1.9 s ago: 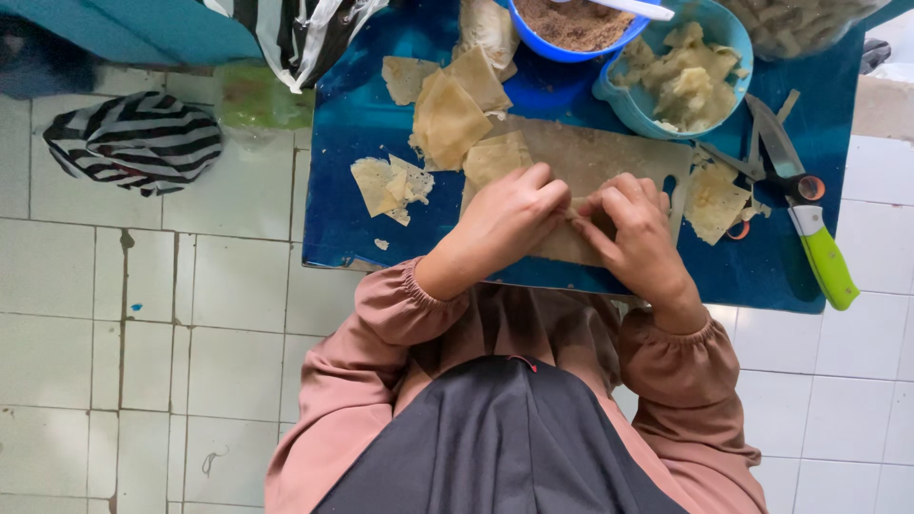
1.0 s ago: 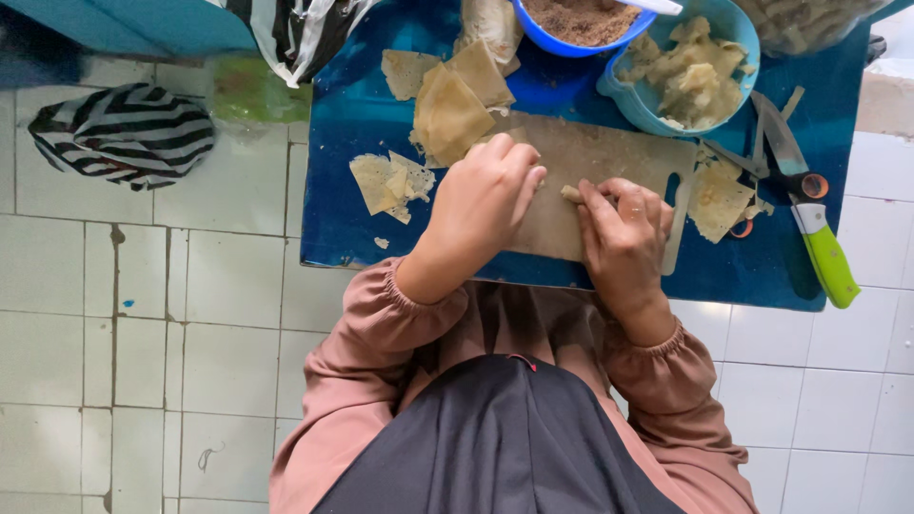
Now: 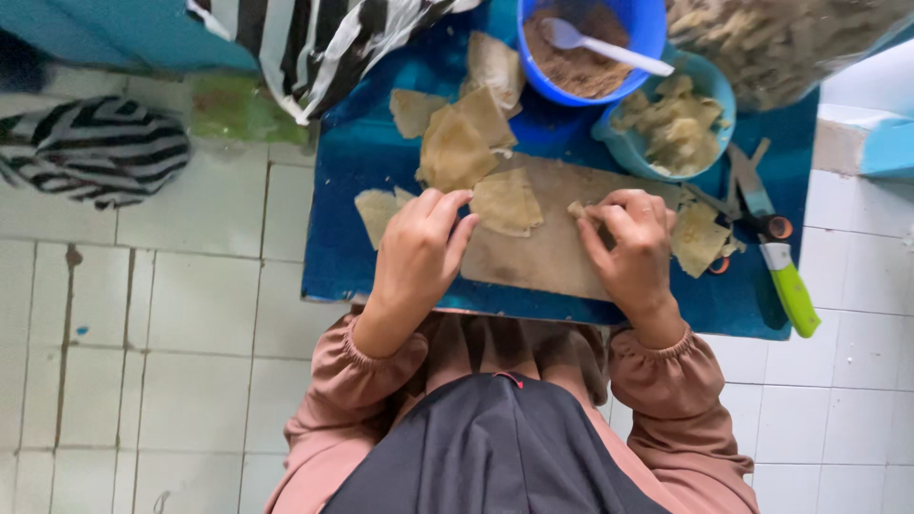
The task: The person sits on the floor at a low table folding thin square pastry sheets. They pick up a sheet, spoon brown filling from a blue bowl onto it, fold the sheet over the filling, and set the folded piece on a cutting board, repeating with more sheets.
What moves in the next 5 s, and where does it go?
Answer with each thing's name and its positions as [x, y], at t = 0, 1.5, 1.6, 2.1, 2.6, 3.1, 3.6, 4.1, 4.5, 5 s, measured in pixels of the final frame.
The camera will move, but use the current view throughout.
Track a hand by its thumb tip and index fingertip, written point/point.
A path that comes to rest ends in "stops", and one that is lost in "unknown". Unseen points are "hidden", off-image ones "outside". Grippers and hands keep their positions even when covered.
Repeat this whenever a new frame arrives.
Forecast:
white plastic spoon: [607, 50] [607, 50] [607, 50] [608, 19] [608, 28] [601, 22] [622, 22] [662, 35] [647, 226] [599, 260]
thin pastry sheet: [507, 201] [507, 201] [507, 201] [563, 226] [570, 230] [609, 243] [589, 234] [581, 231] stops
stack of pastry sheets: [454, 148] [458, 100] [466, 111] [465, 140] stops
left hand: [476, 221]/[468, 197] [504, 124]/[503, 122] [505, 146]/[509, 143] [529, 216]/[526, 214] [550, 229]/[555, 221] [601, 221]/[601, 210] [559, 234]/[566, 227] [555, 230]/[542, 225] [557, 224]/[549, 220] [551, 238]/[552, 213]
right hand: [581, 222]/[588, 214] [609, 238]/[598, 229] [633, 252]/[611, 235] outside [635, 35]/[647, 29] [618, 14]/[613, 13] [640, 7]/[624, 5] [732, 40]/[714, 27] [700, 239]/[677, 215] [644, 308]/[629, 296]

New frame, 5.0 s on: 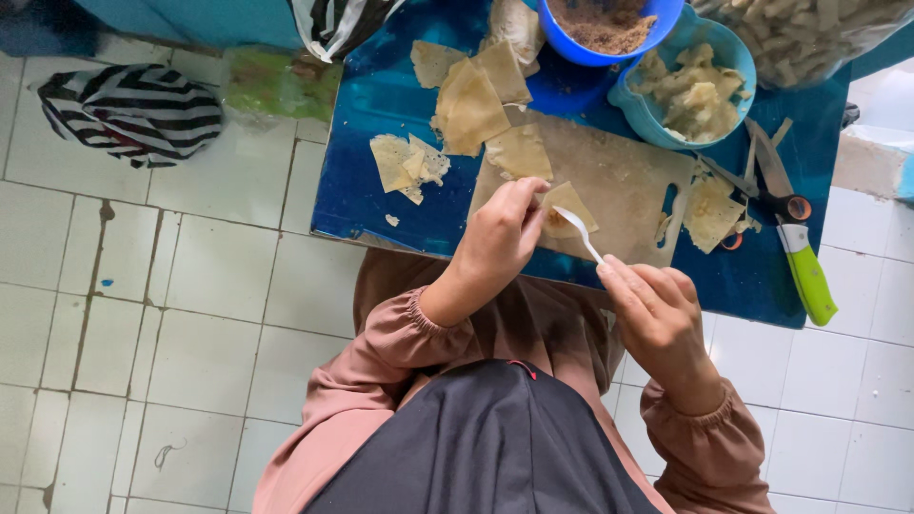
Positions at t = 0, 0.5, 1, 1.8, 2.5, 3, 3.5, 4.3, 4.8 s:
white plastic spoon: [583, 233] [643, 10] [608, 26] stops
thin pastry sheet: [566, 211] [569, 212] [566, 213] [561, 210] [560, 206] [561, 201] [557, 210] [562, 198] [555, 185]
left hand: [541, 211]/[544, 185] [553, 214]/[553, 201] [556, 224]/[554, 215] [546, 228]/[553, 220] [550, 220]/[549, 205] [537, 226]/[545, 214] [548, 228]/[558, 197] [537, 216]/[549, 196] [491, 194]/[506, 150]
right hand: [620, 282]/[605, 267] [650, 95]/[650, 63] [585, 228]/[601, 225] [573, 239]/[573, 224] [563, 224]/[572, 220] [566, 226]/[570, 214] [560, 230]/[564, 214] [565, 215]/[568, 194] [562, 201]/[566, 170]

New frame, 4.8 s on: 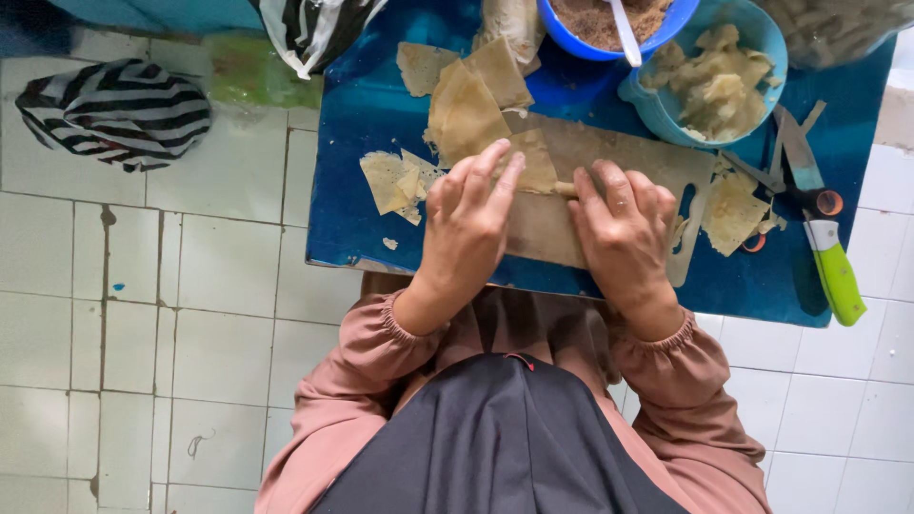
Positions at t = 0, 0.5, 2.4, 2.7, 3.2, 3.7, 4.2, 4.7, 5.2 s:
white plastic spoon: [623, 26] [623, 26] [623, 26] [623, 26] [623, 26] [618, 0] outside outside [653, 136]
thin pastry sheet: [530, 161] [530, 161] [530, 161] [530, 161] [546, 177] [565, 188] [562, 191] [555, 190] [552, 190]
left hand: [499, 203]/[513, 158] [492, 178]/[490, 137] outside [517, 177]/[518, 143] [520, 180]/[518, 147] [538, 195]/[538, 182] [547, 201]/[542, 165] [528, 196]/[537, 164] [527, 194]/[528, 162]
right hand: [575, 205]/[578, 173] outside outside [652, 193]/[658, 181] [572, 223]/[561, 196] [632, 37]/[664, 21] outside outside [747, 140]/[705, 135]

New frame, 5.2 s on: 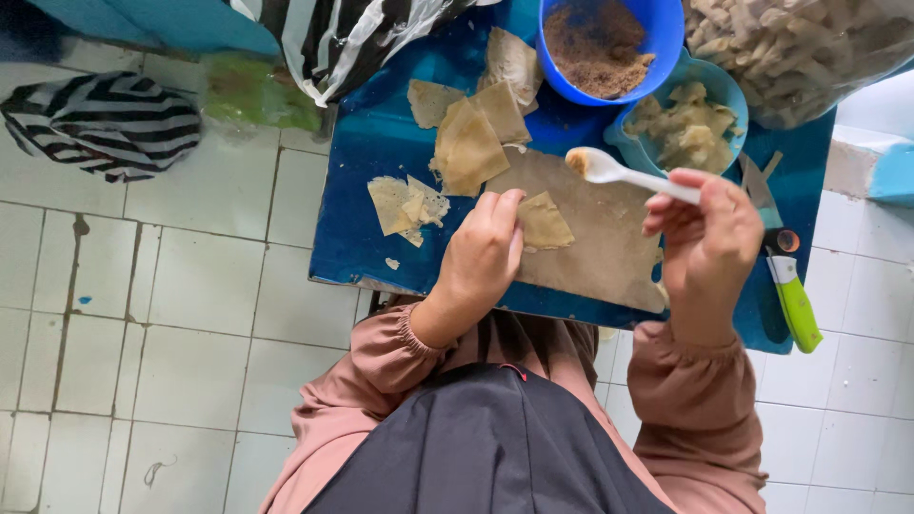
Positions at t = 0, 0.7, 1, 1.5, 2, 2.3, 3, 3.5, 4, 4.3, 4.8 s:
white plastic spoon: [636, 177] [571, 245] [648, 146] [598, 61] stops
thin pastry sheet: [543, 221] [542, 222] [548, 223] [548, 222] [544, 219] [546, 213] [548, 215] [552, 212] [553, 216] [548, 206] [541, 189]
left hand: [519, 224]/[521, 195] [520, 221]/[525, 189] [528, 222]/[533, 198] [536, 231]/[536, 210] [538, 228]/[535, 216] [531, 234]/[539, 215] [534, 224]/[534, 216] [533, 218]/[534, 213] [536, 223]/[548, 210] [531, 219]/[539, 206] [510, 213]/[517, 164]
right hand: [718, 185]/[680, 179] [607, 291]/[603, 272] [701, 195]/[684, 165] [600, 198]/[614, 194] [578, 224]/[585, 214] [556, 232]/[560, 220] [552, 232]/[554, 222] [558, 222]/[559, 212] [552, 227]/[556, 212] [559, 221]/[560, 207] [556, 212]/[554, 180]

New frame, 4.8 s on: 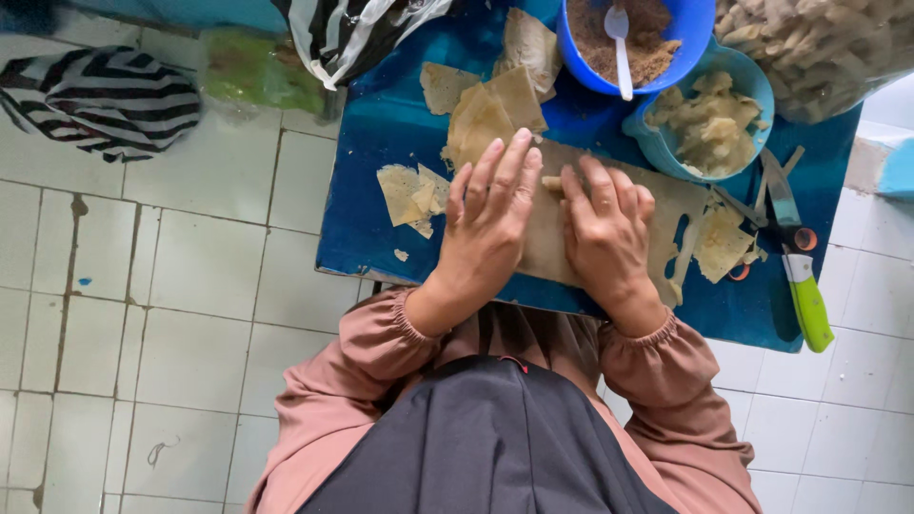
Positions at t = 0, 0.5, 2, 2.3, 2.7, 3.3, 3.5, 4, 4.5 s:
stack of pastry sheets: [477, 123] [477, 123] [526, 178] [506, 180] [534, 197] [553, 206] [558, 211] [507, 212] [551, 240]
thin pastry sheet: hidden hidden [587, 183] [616, 137] [555, 164] stops
left hand: [522, 206]/[532, 156] [445, 169]/[431, 114] [520, 164]/[533, 156] [499, 172]/[513, 148] [500, 199]/[533, 168] [541, 229]/[562, 196] [546, 232]/[563, 197] [506, 202]/[531, 189] [564, 235]/[571, 215]
right hand: [568, 206]/[567, 173] [864, 47]/[879, 31] [613, 182]/[606, 172] [610, 175]/[610, 157] [559, 218]/[563, 196] [548, 239]/[560, 221] [562, 239]/[564, 227] [652, 230]/[639, 212] [605, 240]/[599, 243]

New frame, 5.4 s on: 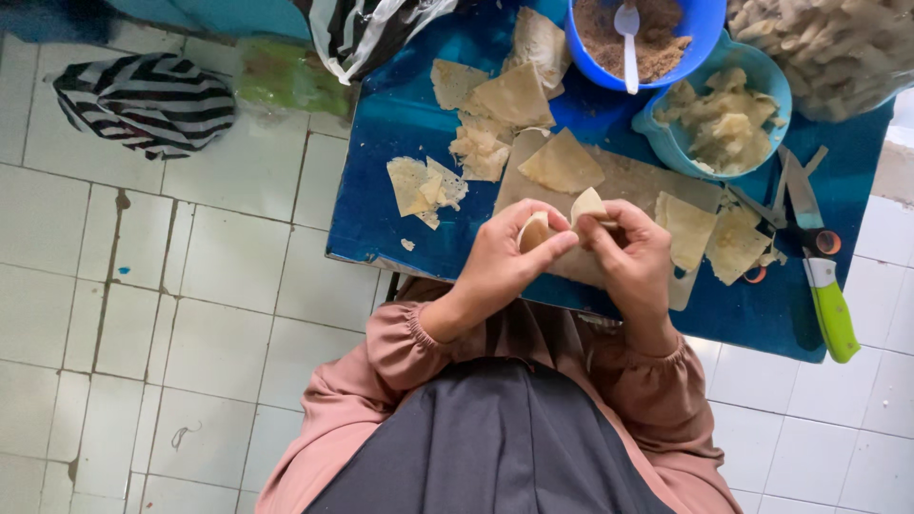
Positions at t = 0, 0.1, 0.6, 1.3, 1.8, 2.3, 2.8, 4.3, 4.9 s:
stack of pastry sheets: [534, 230] [528, 209] [521, 181] [594, 246] [564, 242] [535, 231] [526, 224] [555, 224] [559, 221]
thin pastry sheet: [684, 228] [684, 228] [684, 228] [651, 237] [614, 234] [580, 231] [565, 209] [545, 188] [545, 188]
thin pastry sheet: [588, 208] [573, 198] [566, 171] stops
left hand: [561, 230]/[554, 217] [553, 209]/[546, 199] [544, 184]/[523, 162] [624, 250]/[628, 234] [590, 241]/[607, 241] [559, 222]/[572, 212] [548, 217]/[535, 223] [552, 226]/[566, 223] [535, 228]/[530, 223]
right hand: [584, 221]/[583, 214] [580, 209]/[579, 204] [597, 200]/[622, 188] [638, 251]/[643, 240] [612, 260]/[627, 247] [672, 235]/[673, 225] [593, 213]/[592, 207] [565, 256]/[577, 248] [589, 219]/[592, 213]

